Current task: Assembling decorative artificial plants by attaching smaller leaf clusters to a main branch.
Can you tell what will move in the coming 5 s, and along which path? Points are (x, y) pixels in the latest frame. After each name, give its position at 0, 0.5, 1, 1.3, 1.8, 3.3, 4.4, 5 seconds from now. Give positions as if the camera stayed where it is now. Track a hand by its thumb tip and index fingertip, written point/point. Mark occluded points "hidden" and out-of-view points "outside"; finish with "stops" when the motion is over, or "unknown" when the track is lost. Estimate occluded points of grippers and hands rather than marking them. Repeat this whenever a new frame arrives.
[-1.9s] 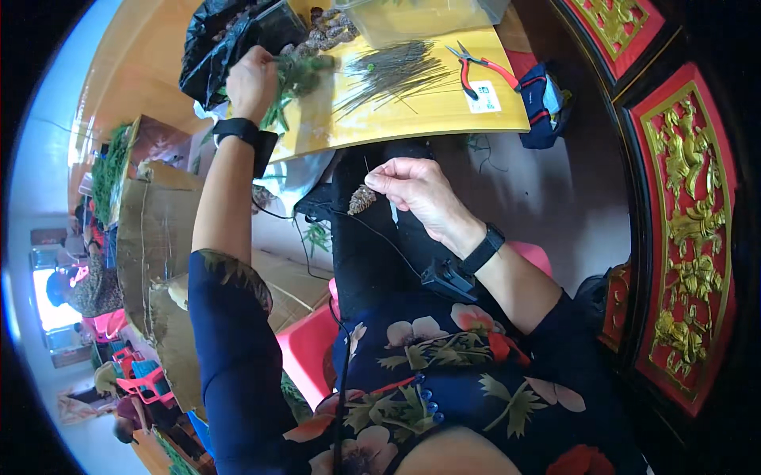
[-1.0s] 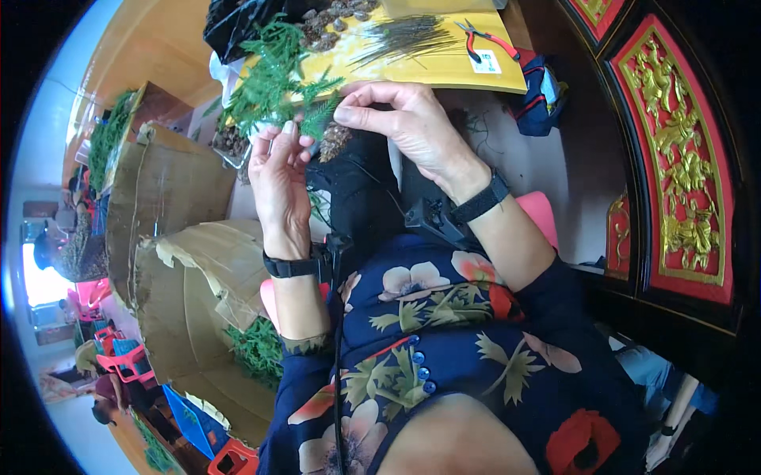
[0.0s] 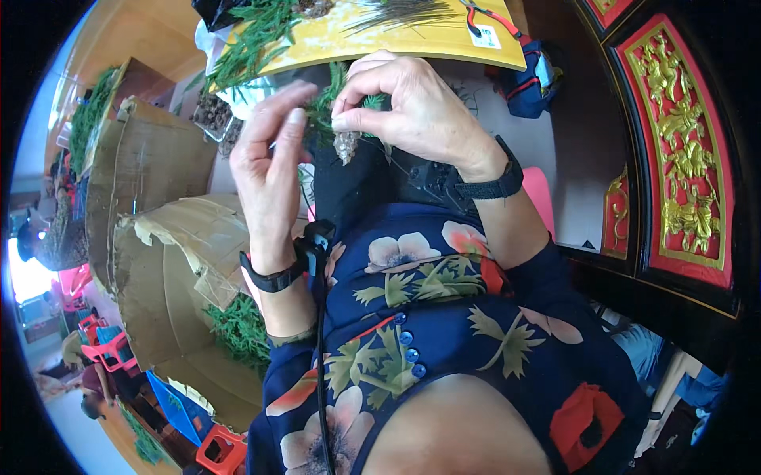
small brown pine cone on wire: (345, 145) (338, 120) (332, 138) (338, 143) hidden (303, 139) (325, 128) (327, 136)
green artificial fir sprig: (329, 109) (304, 122) (301, 111) (309, 113) (320, 104) (301, 112) (313, 114) (315, 112)
left hand: (290, 108)/(283, 85) (288, 114)/(291, 112) (293, 110)/(291, 108) (298, 111)/(300, 106) (314, 113)/(317, 109) (287, 118)/(293, 110) (304, 109)/(302, 110) (308, 111)/(312, 112)
right hand: (342, 122)/(347, 113) (344, 95)/(349, 89) (331, 109)/(336, 105) (336, 110)/(346, 105) (339, 106)/(346, 104) (322, 121)/(322, 104) (320, 97)/(320, 84) (329, 98)/(324, 89)

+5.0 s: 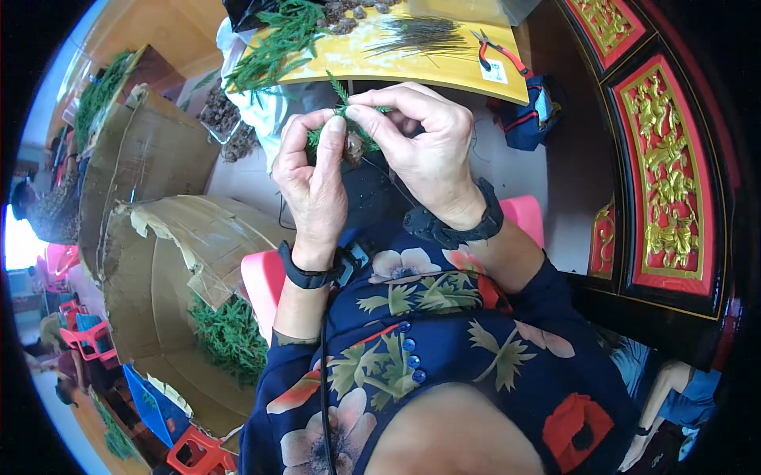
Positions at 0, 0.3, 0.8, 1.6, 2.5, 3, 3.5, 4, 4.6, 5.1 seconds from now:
small brown pine cone on wire: (353, 146) (353, 141) (350, 146) (347, 152) (359, 156) (330, 150) (340, 149) (353, 156) (356, 157) (347, 161)
green artificial fir sprig: (345, 122) (342, 119) (345, 121) (353, 133) (365, 141) (346, 136) (346, 128) (362, 136) (368, 144) (364, 156)
left hand: (338, 121)/(340, 122) (339, 122)/(333, 123) (330, 121)/(337, 119) (337, 124)/(338, 128) (349, 123)/(350, 118) (317, 116)/(321, 109) (325, 119)/(327, 113) (341, 121)/(343, 116) (350, 120)/(354, 117) (345, 125)/(348, 120)
right hand: (361, 112)/(357, 102) (368, 98)/(363, 87) (359, 114)/(357, 101) (359, 114)/(352, 104) (365, 113)/(361, 106) (373, 93)/(354, 100) (355, 124)/(351, 115) (365, 109)/(361, 110) (369, 112)/(363, 107) (367, 118)/(366, 109)

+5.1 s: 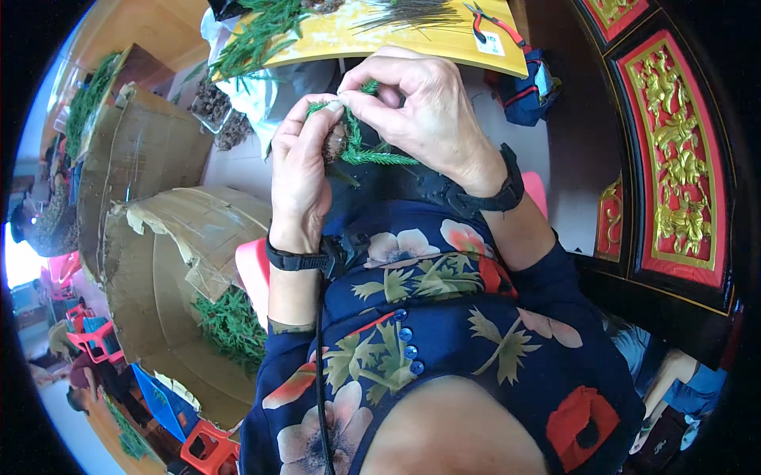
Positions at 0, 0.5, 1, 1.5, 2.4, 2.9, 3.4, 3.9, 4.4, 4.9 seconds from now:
small brown pine cone on wire: (334, 141) (319, 158) (316, 147) (311, 139) (303, 125) (303, 145) (301, 160) (299, 136) (291, 138) (290, 150)
green artificial fir sprig: (352, 135) (340, 157) (339, 141) (324, 111) (309, 116) (320, 137) (320, 159) (309, 121) (307, 125) (312, 147)
red-handled needle-nose pliers: (489, 23) (489, 23) (489, 23) (489, 23) (482, 9) (348, 77) (336, 92) (342, 79) (347, 63) (332, 78)
left hand: (331, 104)/(334, 99) (332, 125)/(338, 117) (324, 121)/(329, 115) (329, 105)/(326, 104) (295, 100)/(297, 98) (311, 108)/(314, 104) (310, 122)/(316, 116) (305, 105)/(306, 100) (289, 102)/(293, 96) (294, 111)/(303, 101)
right hand: (353, 94)/(352, 86) (351, 114)/(347, 104) (333, 110)/(344, 98) (350, 64)/(361, 66) (474, 21)/(489, 22) (392, 81)/(356, 59) (383, 87)/(348, 67) (384, 86)/(364, 70) (385, 70)/(355, 48) (381, 77)/(340, 58)

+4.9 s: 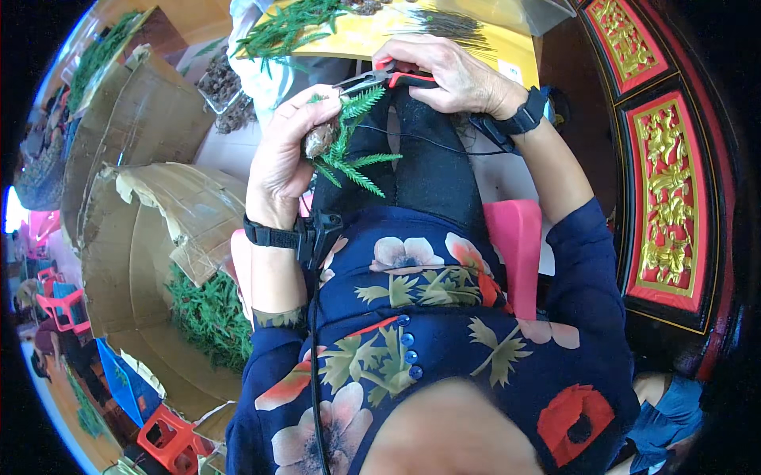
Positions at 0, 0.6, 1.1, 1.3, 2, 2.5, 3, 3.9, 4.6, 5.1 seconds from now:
small brown pine cone on wire: (320, 139) (323, 128) (319, 123) (318, 121) (313, 115) (315, 116) (309, 120) (294, 118) (291, 109) (292, 115)
green artificial fir sprig: (342, 140) (337, 118) (306, 102) (307, 103) (316, 108) (324, 110) (320, 115) (312, 125) (297, 107) (306, 107)
red-handled needle-nose pliers: (389, 77) (394, 75) (383, 54) (367, 84) (364, 90) (366, 85) (366, 85) (334, 78) (343, 64) (346, 72)
left hand: (334, 101)/(343, 93) (334, 96)/(334, 92) (302, 88)/(301, 86) (304, 87)/(303, 82) (304, 85)/(304, 82) (308, 82)/(310, 78) (304, 85)/(304, 80) (293, 92)/(301, 89) (281, 81)/(282, 69) (288, 82)/(293, 71)
right hand: (416, 88)/(382, 60) (418, 85)/(404, 68) (375, 97)/(372, 105) (381, 110)/(384, 107) (384, 112)/(386, 98) (381, 106)/(386, 92) (384, 104)/(391, 85) (366, 61)/(365, 44) (396, 78)/(382, 43) (400, 89)/(379, 66)

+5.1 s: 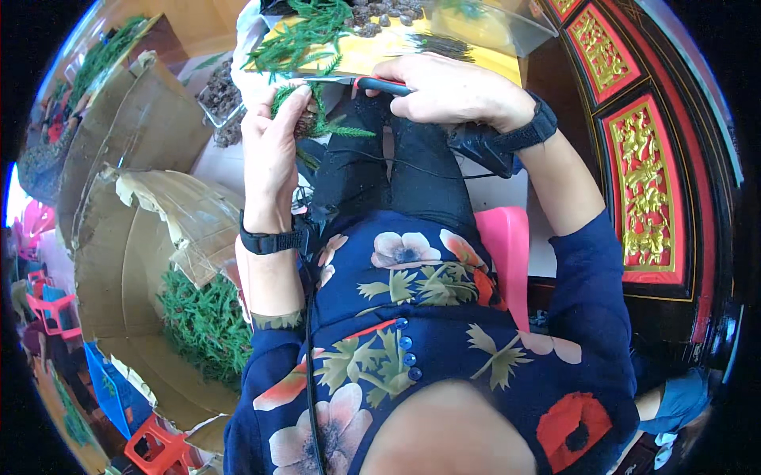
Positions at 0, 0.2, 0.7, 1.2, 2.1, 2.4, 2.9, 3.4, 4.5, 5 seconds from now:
green artificial fir sprig: (319, 116) (322, 120) (319, 128) (322, 132) (322, 123) (322, 124) (322, 133) stops
red-handled needle-nose pliers: (365, 83) (369, 88) (367, 89) (385, 81) (380, 61) (385, 71) (384, 81) stops
left hand: (304, 92)/(308, 83) (309, 93)/(313, 85) (306, 96)/(309, 86) (310, 99)/(313, 85) (309, 94)/(308, 73) (310, 99)/(309, 80) (306, 94)/(309, 75) (295, 93)/(309, 81) (287, 88)/(300, 76) (286, 84)/(302, 82)
right hand: (402, 104)/(383, 83) (411, 110)/(389, 86) (412, 110)/(391, 81) (424, 94)/(418, 80) (428, 75)/(428, 73) (429, 82)/(425, 75) (425, 104)/(416, 91) (428, 107)/(432, 99) (423, 96)/(428, 91) (426, 97)/(434, 93)

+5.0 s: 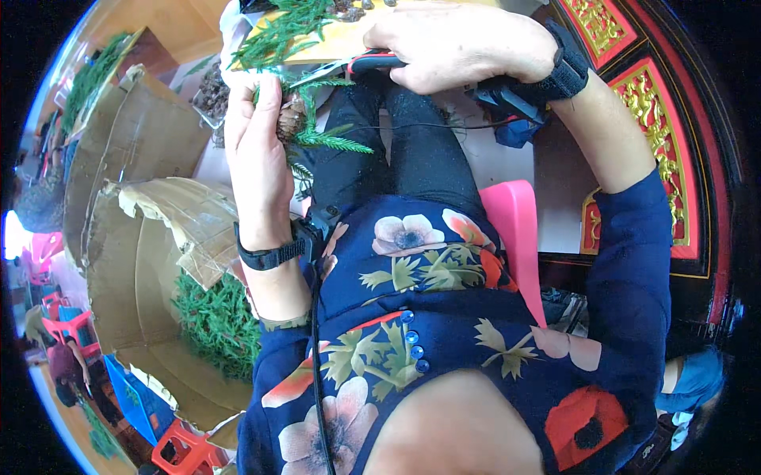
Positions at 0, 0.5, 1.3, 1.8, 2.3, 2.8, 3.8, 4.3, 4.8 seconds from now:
small brown pine cone on wire: (290, 118) (305, 116) (328, 92) hidden hidden hidden hidden hidden hidden
green artificial fir sprig: (307, 123) (308, 117) (334, 99) outside outside outside outside hidden hidden
red-handled needle-nose pliers: (357, 64) (360, 60) (376, 57) outside (485, 41) (488, 44) (495, 52) stops
left hand: (264, 78)/(280, 74) (294, 102)/(286, 80) (329, 111)/(313, 72) (327, 93)/(279, 61) (359, 108)/(321, 66) (379, 115)/(362, 84) (361, 121)/(348, 120) (359, 121)/(349, 121) (357, 127)/(352, 124)
right hand: (409, 72)/(419, 67) (409, 72)/(406, 56) (420, 66)/(415, 60) outside (471, 49)/(498, 42) (466, 40)/(487, 34) (329, 157)/(325, 123) (331, 161)/(325, 124) (333, 161)/(330, 138)

